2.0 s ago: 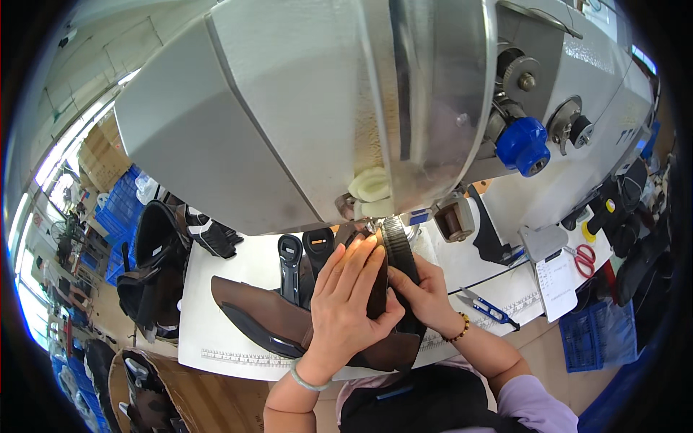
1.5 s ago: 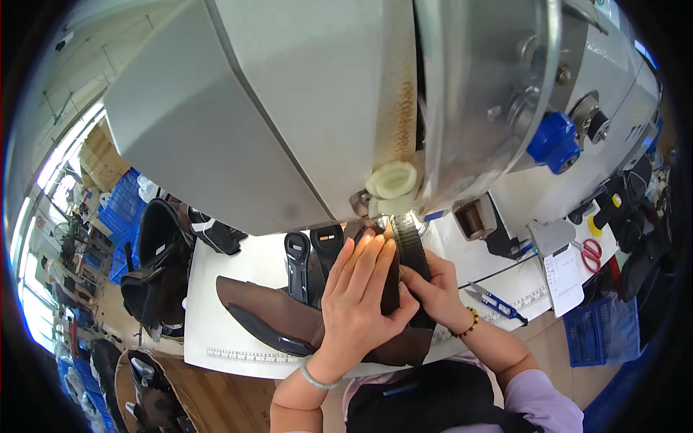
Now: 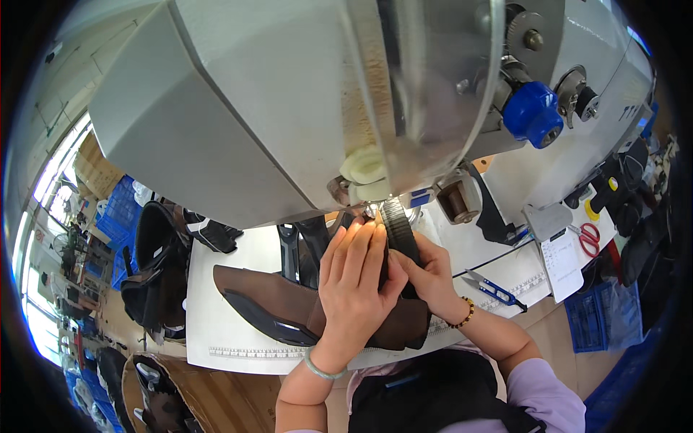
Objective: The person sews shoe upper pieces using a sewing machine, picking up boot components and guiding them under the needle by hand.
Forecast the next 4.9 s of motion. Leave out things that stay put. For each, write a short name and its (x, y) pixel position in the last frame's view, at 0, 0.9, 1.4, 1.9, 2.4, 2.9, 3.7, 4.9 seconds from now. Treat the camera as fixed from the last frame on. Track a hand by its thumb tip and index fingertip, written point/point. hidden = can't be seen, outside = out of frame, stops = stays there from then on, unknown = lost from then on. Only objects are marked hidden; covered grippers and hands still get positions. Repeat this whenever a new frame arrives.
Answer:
brown and black boot upper: (319, 300) (338, 303) (324, 297) (317, 298) (318, 302) (319, 302) (322, 297) (317, 292)
left hand: (386, 261)/(381, 234) (408, 340)/(398, 312) (404, 300)/(371, 251) (385, 279)/(384, 244) (388, 280)/(387, 248) (394, 275)/(384, 239) (388, 272)/(384, 241) (378, 271)/(377, 237)
right hand: (392, 257)/(386, 241) (417, 343)/(418, 341) (415, 311)/(400, 298) (387, 276)/(381, 267) (389, 280)/(386, 278) (392, 273)/(387, 270) (394, 271)/(386, 251) (393, 267)/(385, 248)

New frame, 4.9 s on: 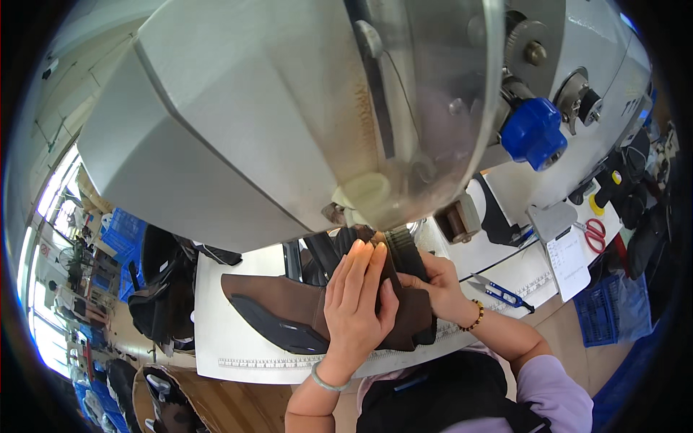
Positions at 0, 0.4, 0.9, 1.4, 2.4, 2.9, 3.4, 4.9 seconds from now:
brown and black boot upper: (322, 304) (319, 302) (319, 303) (318, 301) (320, 299) (323, 293) (329, 293) (324, 288)
left hand: (382, 281)/(379, 249) (378, 268)/(373, 243) (378, 270)/(377, 247) (379, 265)/(377, 241) (375, 281)/(385, 254) (404, 299)/(387, 257) (399, 299)/(390, 258) (391, 283)/(380, 263)
right hand: (397, 277)/(388, 258) (394, 265)/(387, 251) (397, 268)/(391, 260) (401, 267)/(391, 254) (405, 276)/(398, 256) (404, 286)/(396, 261) (401, 282)/(391, 259) (406, 259)/(405, 233)

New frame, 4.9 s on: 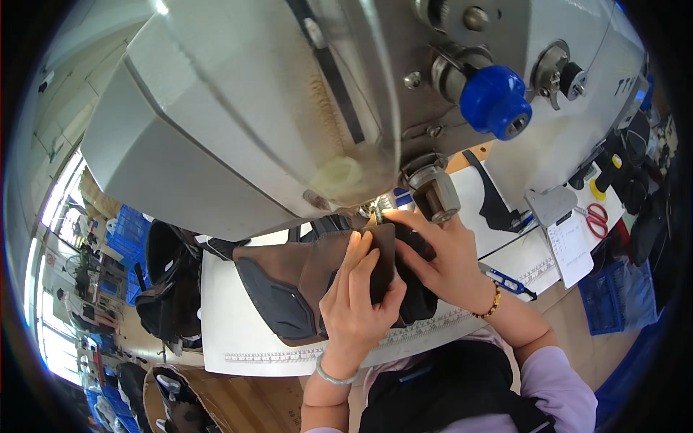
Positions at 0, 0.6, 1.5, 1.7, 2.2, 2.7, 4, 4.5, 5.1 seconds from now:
brown and black boot upper: (321, 277) (322, 275) (324, 281) (328, 278) (327, 280) (325, 270) (318, 260) (316, 265) (313, 273)
left hand: (387, 270)/(375, 251) (385, 268)/(374, 250) (390, 276)/(391, 242) (394, 277)/(393, 243) (399, 275)/(392, 243) (398, 270)/(386, 234) (348, 283)/(353, 257) (346, 277)/(350, 257) (340, 276)/(343, 264)
right hand: (402, 246)/(399, 220) (402, 271)/(399, 263) (399, 274)/(387, 252) (402, 277)/(388, 255) (406, 276)/(391, 251) (397, 275)/(385, 245) (394, 320)/(385, 306) (401, 317)/(389, 304) (405, 304)/(398, 294)

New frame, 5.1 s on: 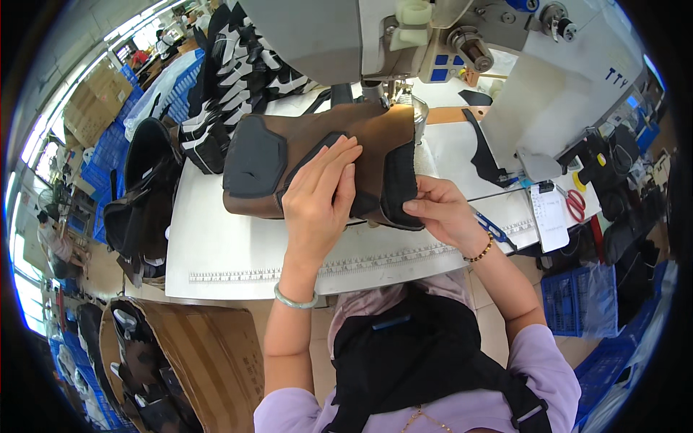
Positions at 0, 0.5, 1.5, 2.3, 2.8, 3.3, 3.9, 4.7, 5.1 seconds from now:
brown and black boot upper: (321, 158) (322, 151) (328, 146) (322, 147) (341, 157) (331, 138) (340, 140) (352, 147) (349, 145)
left hand: (350, 164)/(355, 150) (388, 169)/(386, 125) (387, 159)/(402, 132) (379, 166)/(396, 137) (364, 162)/(378, 139) (381, 163)/(395, 135) (364, 149)/(378, 133) (355, 140)/(372, 124) (344, 144)/(364, 122)
right hand: (407, 208)/(401, 198) (402, 215)/(398, 205) (389, 166)/(386, 164) (387, 171)/(382, 163) (368, 171)/(369, 157) (360, 201)/(357, 171) (433, 127)/(427, 114) (431, 131)/(421, 111) (430, 121)/(421, 109)

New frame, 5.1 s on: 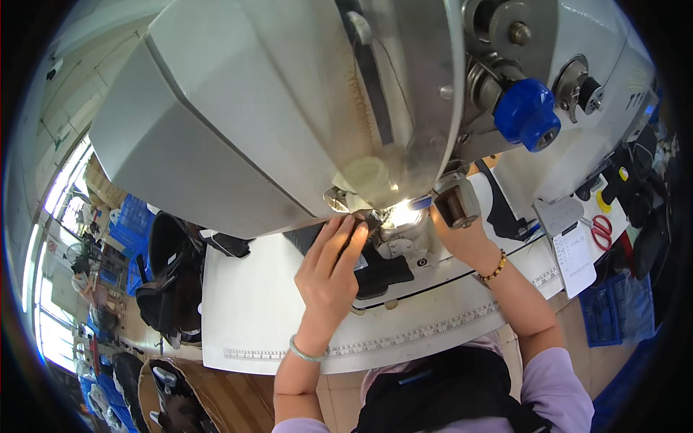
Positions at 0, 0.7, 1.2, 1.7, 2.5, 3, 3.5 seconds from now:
brown and black boot upper: (349, 251) (315, 259) (322, 274) (326, 285) (319, 275) stops
left hand: (345, 248)/(360, 226) (364, 271)/(371, 232) (384, 278)/(370, 248) (377, 273)/(377, 253) (382, 274)/(386, 255) (373, 259)/(380, 240) (376, 251)/(378, 234)
right hand: (433, 204)/(421, 195) (464, 208)/(459, 192) (407, 300)/(390, 272) (395, 276)/(394, 272) (396, 286)/(399, 279) (393, 275)/(389, 263) (393, 266)/(386, 254)

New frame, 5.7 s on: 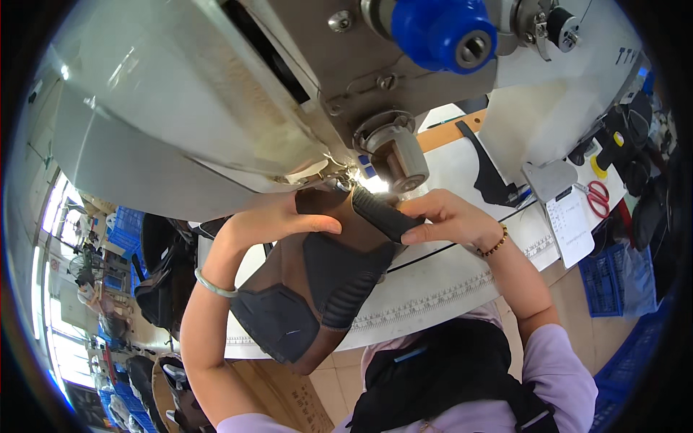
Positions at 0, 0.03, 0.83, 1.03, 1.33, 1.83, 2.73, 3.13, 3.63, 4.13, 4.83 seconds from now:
brown and black boot upper: (317, 276) (318, 276) (320, 277) (322, 276) (338, 288) (349, 287) (331, 285) (321, 279) (299, 269) (295, 267) (289, 242)
left hand: (341, 231)/(335, 184) (342, 231)/(335, 184) (341, 228)/(329, 171) (340, 231)/(328, 172) (352, 229)/(329, 176) (356, 227)/(337, 191) (235, 328)/(236, 304) (253, 357)/(254, 324) (178, 350)/(160, 328) (377, 255)/(359, 224) (355, 250)/(343, 218)
right hand: (405, 246)/(392, 231) (405, 245)/(392, 231) (405, 254)/(396, 234) (398, 250)/(398, 232) (411, 229)/(402, 212) (415, 216)/(409, 201) (406, 205)/(398, 192) (402, 209)/(394, 194) (390, 223)/(386, 208) (393, 210)/(384, 210) (391, 227)/(380, 220)

